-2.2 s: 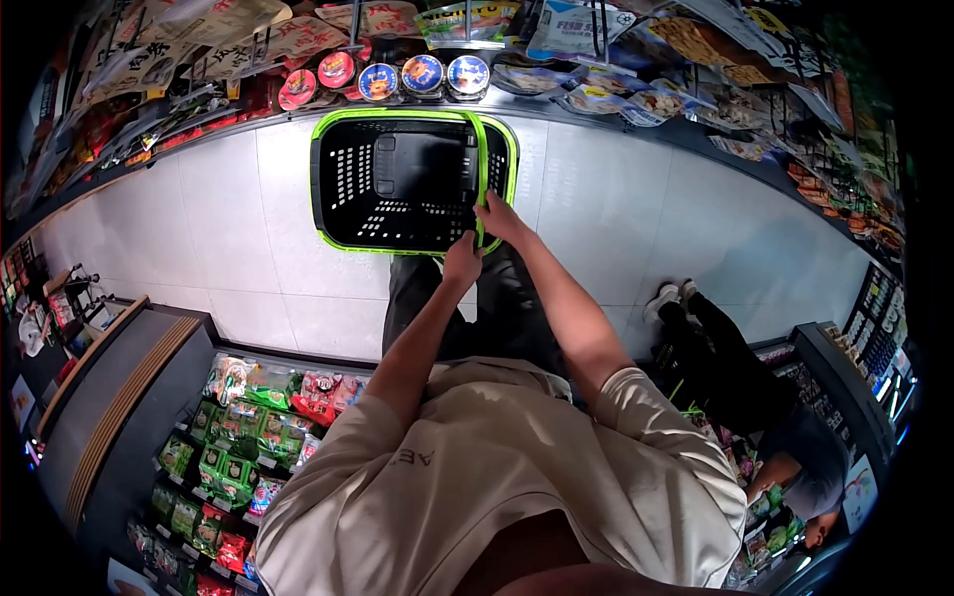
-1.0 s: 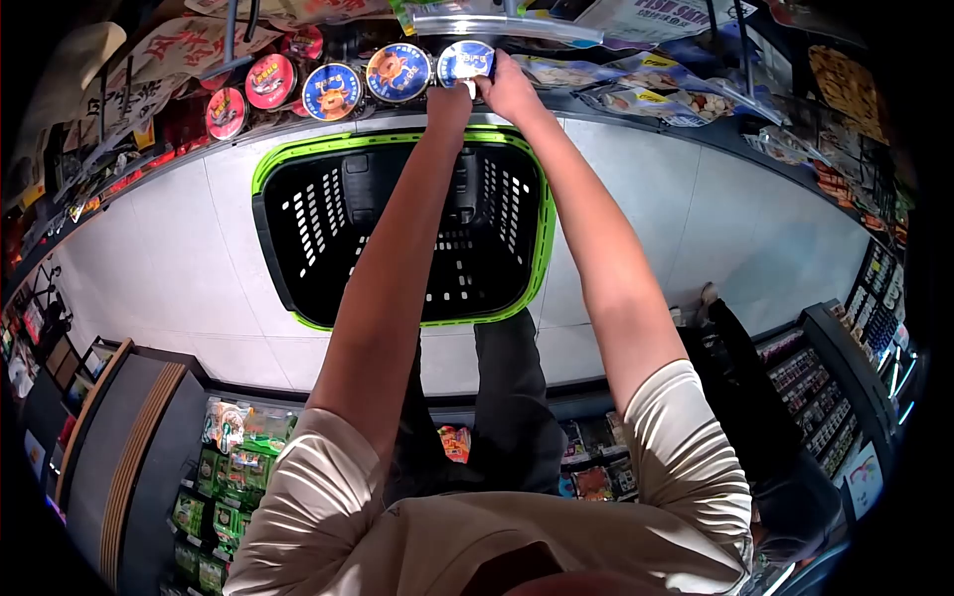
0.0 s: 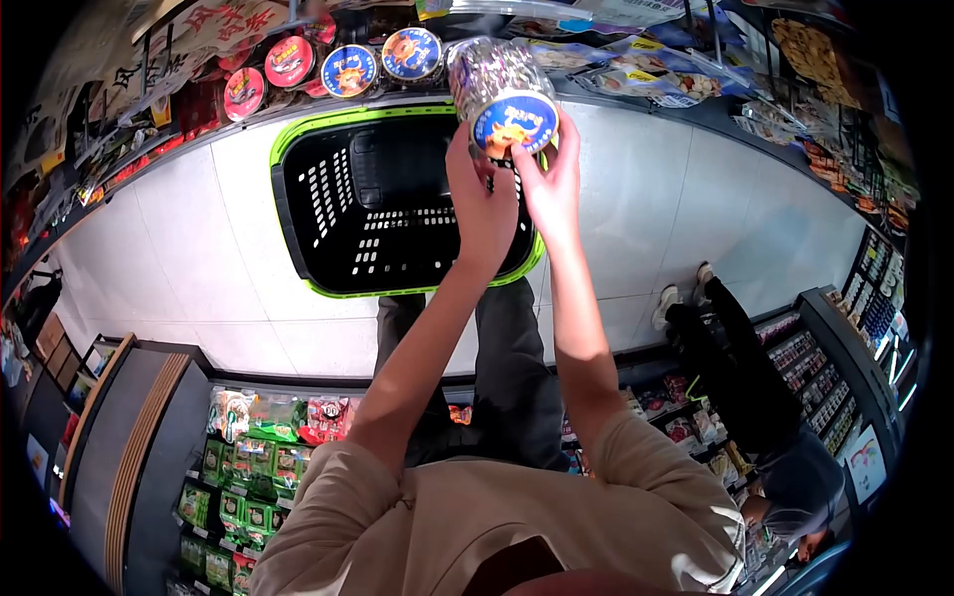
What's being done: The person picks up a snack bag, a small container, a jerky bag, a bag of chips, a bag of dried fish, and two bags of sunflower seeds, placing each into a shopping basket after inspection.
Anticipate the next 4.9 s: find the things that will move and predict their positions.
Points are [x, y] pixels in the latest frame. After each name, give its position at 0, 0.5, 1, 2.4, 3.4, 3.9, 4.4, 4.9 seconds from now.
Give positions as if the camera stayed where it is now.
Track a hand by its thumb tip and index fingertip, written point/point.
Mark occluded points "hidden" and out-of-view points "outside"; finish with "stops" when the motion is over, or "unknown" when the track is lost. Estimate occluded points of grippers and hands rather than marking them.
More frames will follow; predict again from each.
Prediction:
clear jar with blue lid: [504, 101] [397, 199] [373, 197] [406, 194] stops
left hand: [501, 172]/[470, 129] [390, 217]/[373, 203] [367, 200]/[363, 193] [397, 412]/[398, 402] [358, 376]/[363, 374] [350, 371]/[356, 365] [351, 384]/[358, 381] [427, 387]/[434, 379]
right hand: [520, 146]/[557, 111] [412, 218]/[423, 205] [386, 209]/[382, 212] [606, 307]/[606, 298] [631, 360]/[627, 357] [628, 366]/[624, 360] [641, 332]/[636, 328] [673, 224]/[671, 220]

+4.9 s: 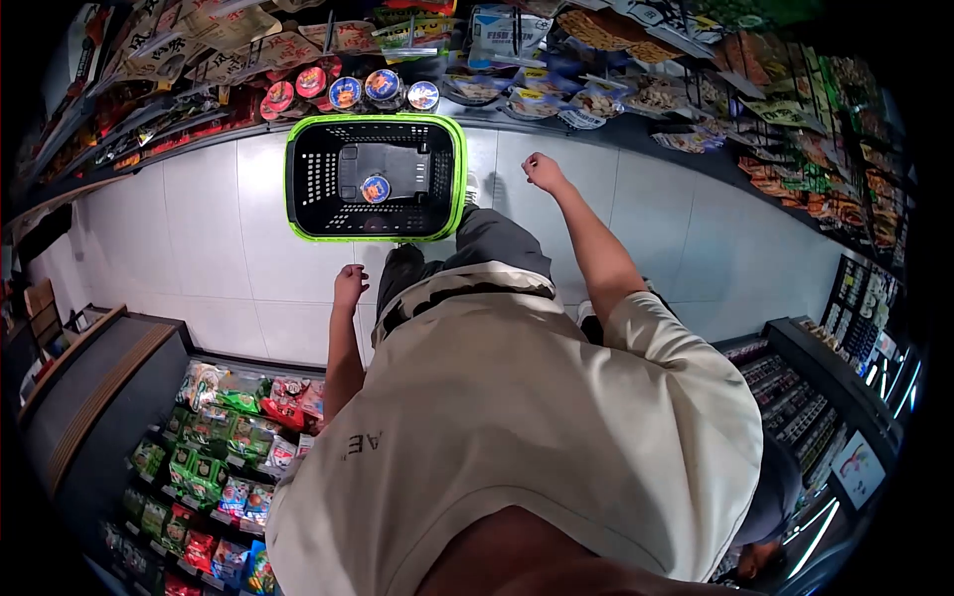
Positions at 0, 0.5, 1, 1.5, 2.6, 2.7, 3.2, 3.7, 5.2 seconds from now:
blue snack pouch with yellow label: [473, 91] [473, 91] [479, 88] [482, 83] [409, 192] [411, 184] [425, 186] stops
left hand: [357, 267]/[364, 267] [438, 135]/[438, 112] [456, 88]/[458, 82] [458, 79]/[458, 70] [372, 186]/[377, 176] [368, 182]/[370, 170] [352, 289]/[354, 277] [348, 311]/[348, 305] [390, 232]/[392, 227]
right hand: [525, 165]/[527, 166] [499, 97]/[502, 85] [496, 86]/[492, 81] [506, 83]/[499, 76] [426, 195]/[420, 184] [420, 195]/[416, 192] [451, 194]/[453, 194] [450, 200]/[464, 194] [561, 327]/[557, 329]

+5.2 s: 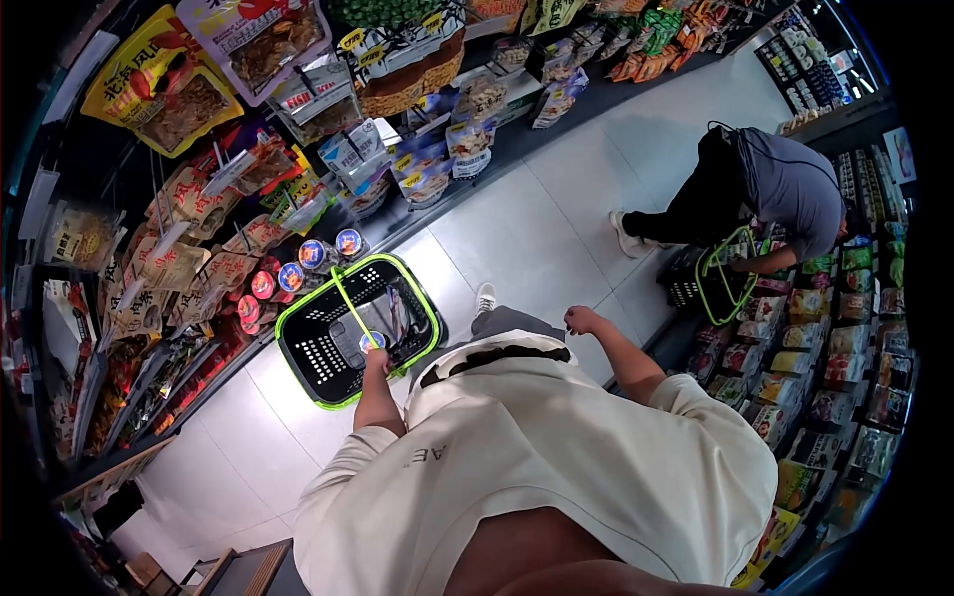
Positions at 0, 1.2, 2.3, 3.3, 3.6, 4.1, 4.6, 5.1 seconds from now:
black shopping basket with green rim: [361, 331] [383, 331] [413, 296] [432, 270] [437, 269] [445, 261] stops
left hand: [384, 352]/[385, 348] [419, 348]/[420, 346] [463, 293]/[454, 286] [486, 268]/[478, 266] [497, 264]/[496, 267] [444, 314]/[444, 320] [404, 355]/[406, 356] [398, 294]/[401, 295]
right hand: [565, 319]/[566, 323] [592, 283]/[592, 288] [604, 299]/[603, 305] [609, 288]/[608, 293] [614, 289]/[614, 296] [573, 283]/[573, 289] [566, 291]/[567, 295] [531, 206]/[532, 206]

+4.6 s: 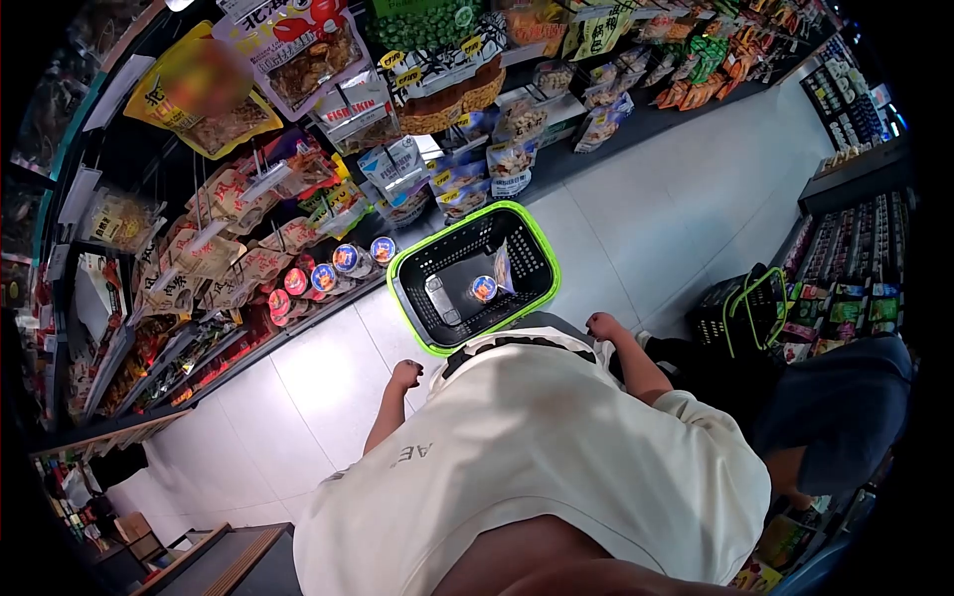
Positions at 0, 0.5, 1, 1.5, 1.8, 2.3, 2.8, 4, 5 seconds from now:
orange and white sunflower seed bag: [447, 89] [447, 89] [447, 89] [425, 102] [427, 110] [463, 138] [484, 192] [477, 252] [477, 258]
left hand: [421, 366]/[423, 367] [420, 309]/[423, 310] [433, 135]/[409, 134] [412, 99]/[394, 92] [414, 100]/[414, 99] [432, 104]/[439, 103] [467, 184]/[472, 184] [474, 330]/[476, 328] [437, 352]/[439, 355]
right hand: [586, 322]/[587, 326] [558, 236]/[560, 236] [491, 92]/[494, 79] [467, 72]/[466, 58] [471, 77]/[473, 64] [487, 78]/[481, 79] [528, 155]/[526, 152] [498, 243]/[496, 242] [571, 281]/[570, 285]

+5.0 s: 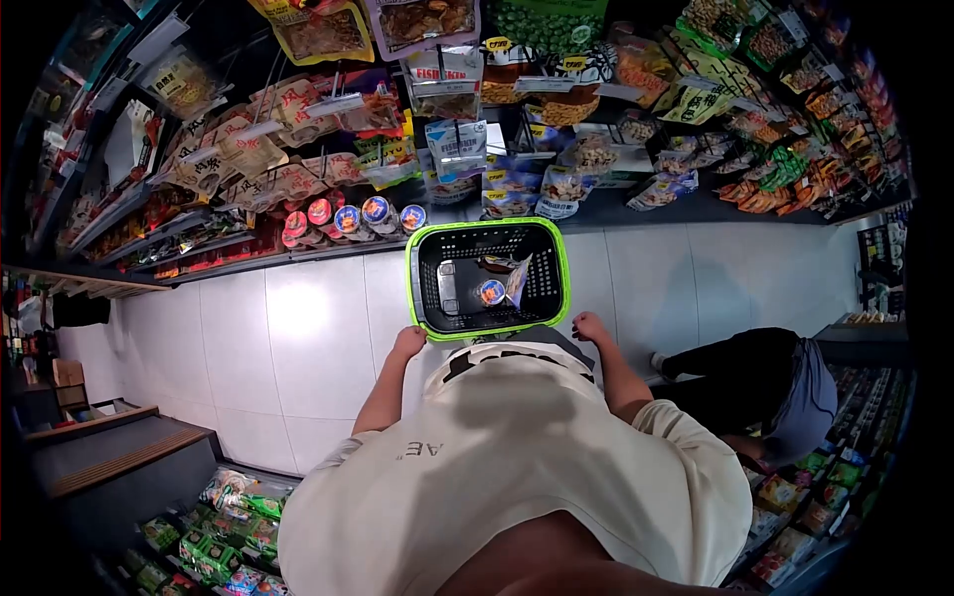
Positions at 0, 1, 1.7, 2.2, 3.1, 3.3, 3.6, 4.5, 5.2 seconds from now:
brown paper jerky bag: [294, 113] [294, 113] [294, 113] [294, 113] [294, 113] [294, 113] [294, 113] [285, 152] [270, 227]
left hand: [424, 332]/[424, 335] [429, 363]/[433, 364] [371, 353]/[377, 353] [311, 340]/[315, 339] [272, 348]/[270, 341] [251, 302]/[249, 292] [212, 219]/[208, 206] [200, 159]/[203, 156] [199, 218]/[204, 217]
right hand: [575, 320]/[572, 323] [575, 307]/[576, 312] [516, 269]/[516, 275] [443, 299]/[447, 302] [427, 311]/[429, 315] [380, 263]/[383, 268] [279, 190]/[288, 177] [242, 135]/[249, 127] [233, 199]/[236, 193]

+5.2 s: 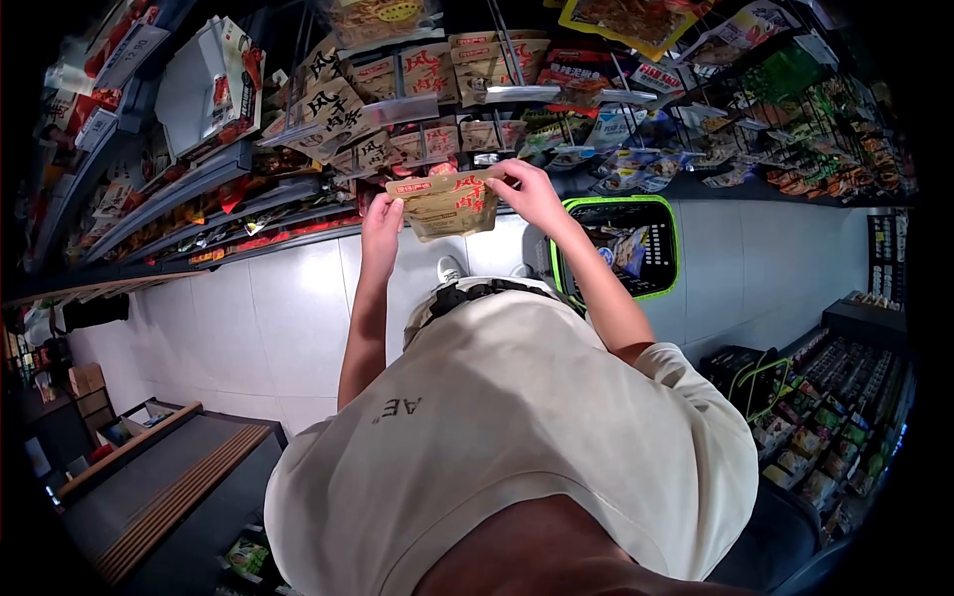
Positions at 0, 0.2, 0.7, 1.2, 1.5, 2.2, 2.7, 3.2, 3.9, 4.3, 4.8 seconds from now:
brown paper jerky bag: [446, 204] [479, 233] [578, 253] [607, 240] [619, 230] stops
left hand: [399, 201]/[406, 198] [461, 220]/[465, 219] [502, 258]/[501, 254] [461, 294]/[463, 295] [459, 301]/[459, 302] [470, 267]/[469, 271] [500, 231]/[501, 236] [505, 255]/[506, 258] [539, 323]/[537, 326] [550, 299]/[549, 302] [519, 330]/[518, 334]
right hand: [495, 182]/[494, 174] [538, 229]/[535, 220] [610, 272]/[609, 273] [630, 252]/[627, 253] [624, 253]/[617, 254] [617, 288]/[612, 291] [622, 294]/[616, 297] [639, 291]/[634, 294] [661, 292]/[655, 293] [664, 310]/[659, 312] [664, 325]/[659, 326]

